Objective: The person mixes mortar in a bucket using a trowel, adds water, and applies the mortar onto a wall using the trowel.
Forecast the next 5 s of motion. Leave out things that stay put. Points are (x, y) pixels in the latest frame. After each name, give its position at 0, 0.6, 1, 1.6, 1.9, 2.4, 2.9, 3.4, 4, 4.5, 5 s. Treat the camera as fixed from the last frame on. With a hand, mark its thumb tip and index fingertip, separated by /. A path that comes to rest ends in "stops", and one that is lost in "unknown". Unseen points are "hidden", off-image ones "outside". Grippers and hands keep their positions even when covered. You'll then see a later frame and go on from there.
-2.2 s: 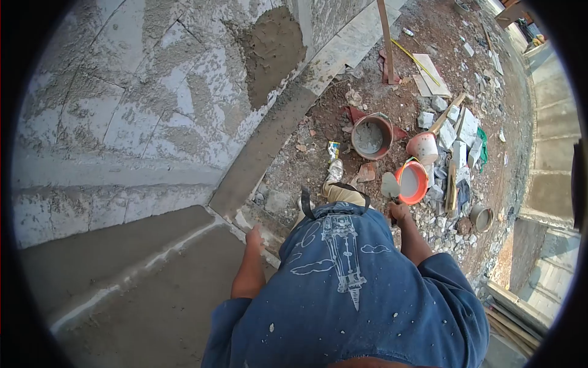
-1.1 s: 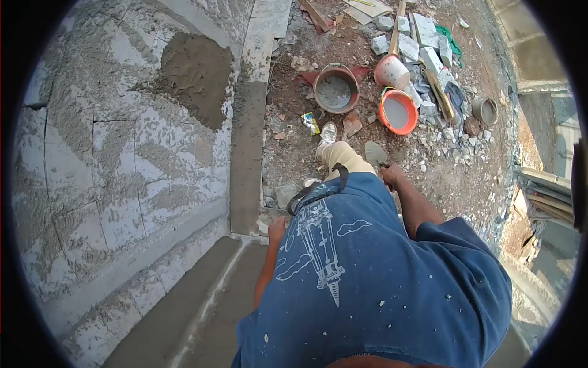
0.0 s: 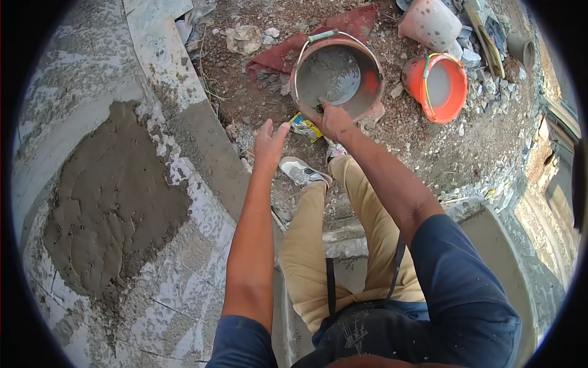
red mortar bucket with wire handle: (337, 79) (351, 83) (325, 156) outside outside outside (497, 318) outside outside outside (392, 338)
steel trowel with black handle: (321, 99) (404, 133) (401, 143) outside outside outside outside outside outside outside (109, 352)
left hand: (288, 123)/(268, 120) (328, 105)/(308, 81) (311, 211)/(283, 177) outside outside outside unknown
right hand: (319, 117)/(325, 108) (417, 162)/(418, 148) (430, 180)/(427, 158) outside outside outside outside unknown

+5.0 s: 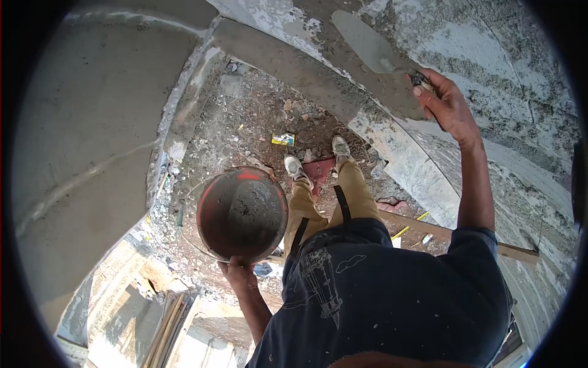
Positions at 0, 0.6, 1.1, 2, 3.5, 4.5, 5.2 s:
red mortar bucket with wire handle: (242, 215) (266, 189) (270, 189) (209, 230) (205, 243) (257, 191) (221, 222)
steel trowel with black handle: (390, 57) (330, 65) (317, 138) (224, 248) (227, 232) (332, 154) (235, 222)
left hand: (239, 257)/(221, 249) (260, 235)/(244, 233) (258, 231)/(244, 227) (213, 277)/(197, 273) (207, 285)/(190, 282) (234, 247)/(213, 240) (217, 271)/(200, 268)
right hand: (409, 90)/(404, 79) (350, 79)/(346, 64) (360, 142)/(346, 127) (250, 253)/(238, 233) (251, 236)/(240, 214) (376, 176)/(368, 158) (258, 226)/(248, 207)

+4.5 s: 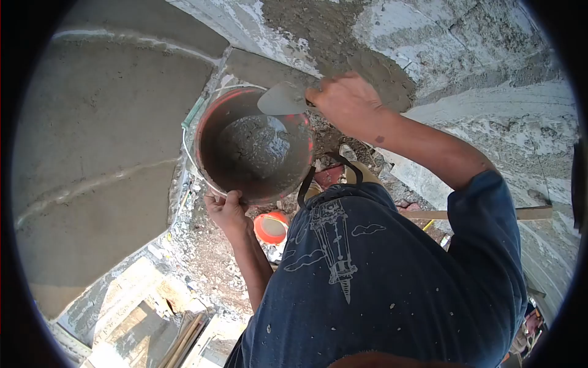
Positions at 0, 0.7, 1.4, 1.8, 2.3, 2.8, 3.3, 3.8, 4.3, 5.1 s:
red mortar bucket with wire handle: (254, 145) (226, 166) (251, 203) (267, 147) (217, 134) (191, 185) (234, 217) (243, 162) (195, 166) (167, 215)
steel trowel with black handle: (296, 99) (238, 176) (294, 45) (274, 115) (237, 131) (212, 191) (276, 153) (280, 137) (217, 139) (164, 177)
left hand: (235, 191)/(219, 185) (218, 212)/(205, 209) (246, 235)/(234, 236) (238, 175)/(235, 181) (191, 158)/(190, 166) (175, 217)/(170, 219) (218, 244)/(213, 243) (220, 194)/(211, 185) (176, 193)/(173, 200) (156, 229)/(155, 236)
right hand: (330, 112)/(322, 101) (256, 177)/(249, 164) (310, 53)/(310, 47) (293, 127)/(281, 120) (267, 120)/(259, 114) (230, 191)/(220, 181) (292, 144)/(290, 146) (309, 129)/(291, 120) (248, 148)/(239, 141) (189, 191)/(186, 184)

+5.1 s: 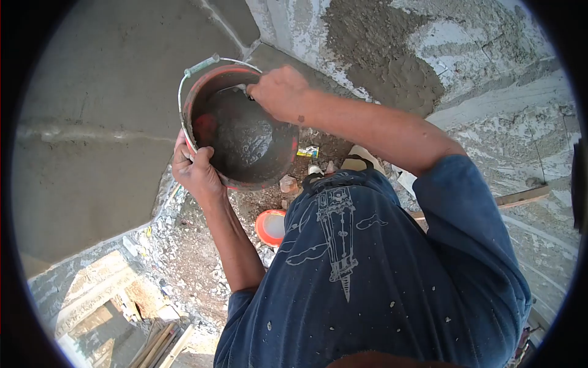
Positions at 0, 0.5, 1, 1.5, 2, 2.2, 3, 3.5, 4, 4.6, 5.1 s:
red mortar bucket with wire handle: (240, 127) (204, 101) (206, 32) (204, 7) (195, 1) (201, 4) (201, 16) outside outside outside outside
steel trowel with black handle: (241, 89) (199, 108) (228, 57) (205, 19) (212, 26) (196, 25) (319, 153) outside outside outside (327, 47)
left hand: (209, 148)/(203, 157) (175, 120)/(169, 128) (182, 45)/(175, 50) (181, 13)/(175, 16) (180, 2)/(176, 3) (185, 3)/(183, 2) (181, 10)/(184, 5) outside outside outside outside
right hand: (271, 112)/(264, 106) (234, 104)/(224, 101) (244, 59)/(240, 57) (225, 22)/(220, 19) (212, 37)/(217, 31) (192, 35)/(194, 34) (330, 101)/(335, 132) (245, 7)/outside outside (234, 2)/(237, 2) (292, 39)/(322, 51)

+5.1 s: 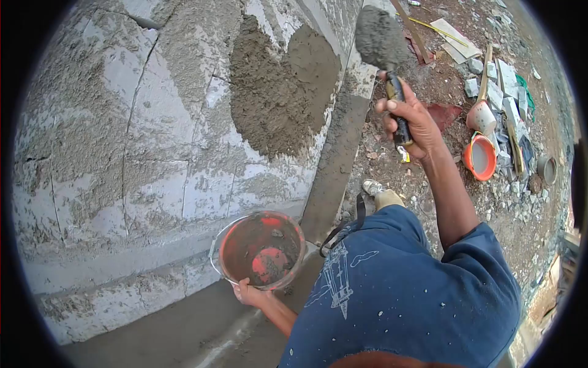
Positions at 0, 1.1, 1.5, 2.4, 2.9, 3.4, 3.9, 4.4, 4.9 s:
red mortar bucket with wire handle: (262, 250) (259, 218) (250, 215) (255, 207) (263, 234) (265, 262) (262, 232) (252, 235) (258, 238)
steel trowel with black handle: (388, 63) (284, 202) (261, 223) (266, 229) (348, 107) (289, 91) (267, 203) (253, 256) (237, 222)
left hand: (245, 279)/(238, 276) (242, 251)/(240, 253) (231, 250)/(229, 258) (234, 241)/(230, 245) (243, 265)/(234, 259) (255, 296)/(247, 292) (243, 264)/(239, 265) (235, 268)/(232, 270) (240, 274)/(239, 278)
right hand: (390, 104)/(383, 79) (307, 205)/(302, 197) (278, 210)/(272, 204) (285, 233)/(284, 232) (358, 148)/(350, 126) (289, 117)/(299, 101) (291, 198)/(278, 190) (274, 241)/(262, 236) (263, 226)/(258, 220)

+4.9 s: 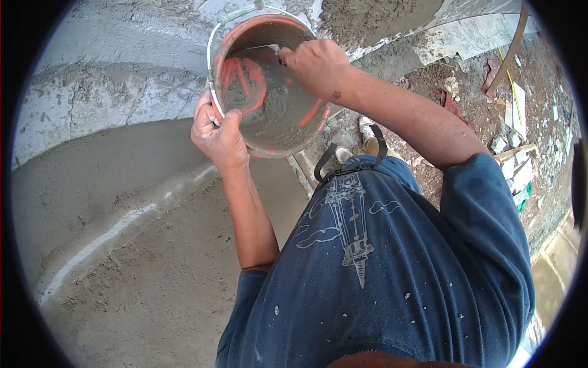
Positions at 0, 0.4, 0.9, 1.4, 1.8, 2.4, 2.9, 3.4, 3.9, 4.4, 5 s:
red mortar bucket with wire handle: (270, 86) (271, 89) (270, 81) (255, 144) (258, 143) (314, 120) hidden (552, 172) stops
steel trowel with black handle: (270, 49) (289, 101) (314, 64) (519, 97) (359, 62) (432, 224) (461, 216) (449, 240) (453, 258) (460, 274) (454, 273)
left hand: (234, 112)/(229, 117) (229, 114)/(217, 122) (222, 114)/(213, 95) (219, 172)/(208, 162) (220, 169)/(213, 161) (291, 122)/(285, 120) (574, 184)/(571, 175) (416, 204)/(407, 203) (392, 237)/(386, 233) (403, 260)/(399, 253) (395, 280)/(392, 273)
right hand: (301, 72)/(297, 64) (315, 116)/(304, 111) (346, 104)/(321, 87) (475, 42)/(495, 59) (369, 105)/(371, 85) (420, 222)/(417, 224) (449, 221)/(447, 223) (439, 244)/(436, 248) (441, 264)/(440, 266) (451, 283)/(450, 282) (445, 282)/(446, 282)

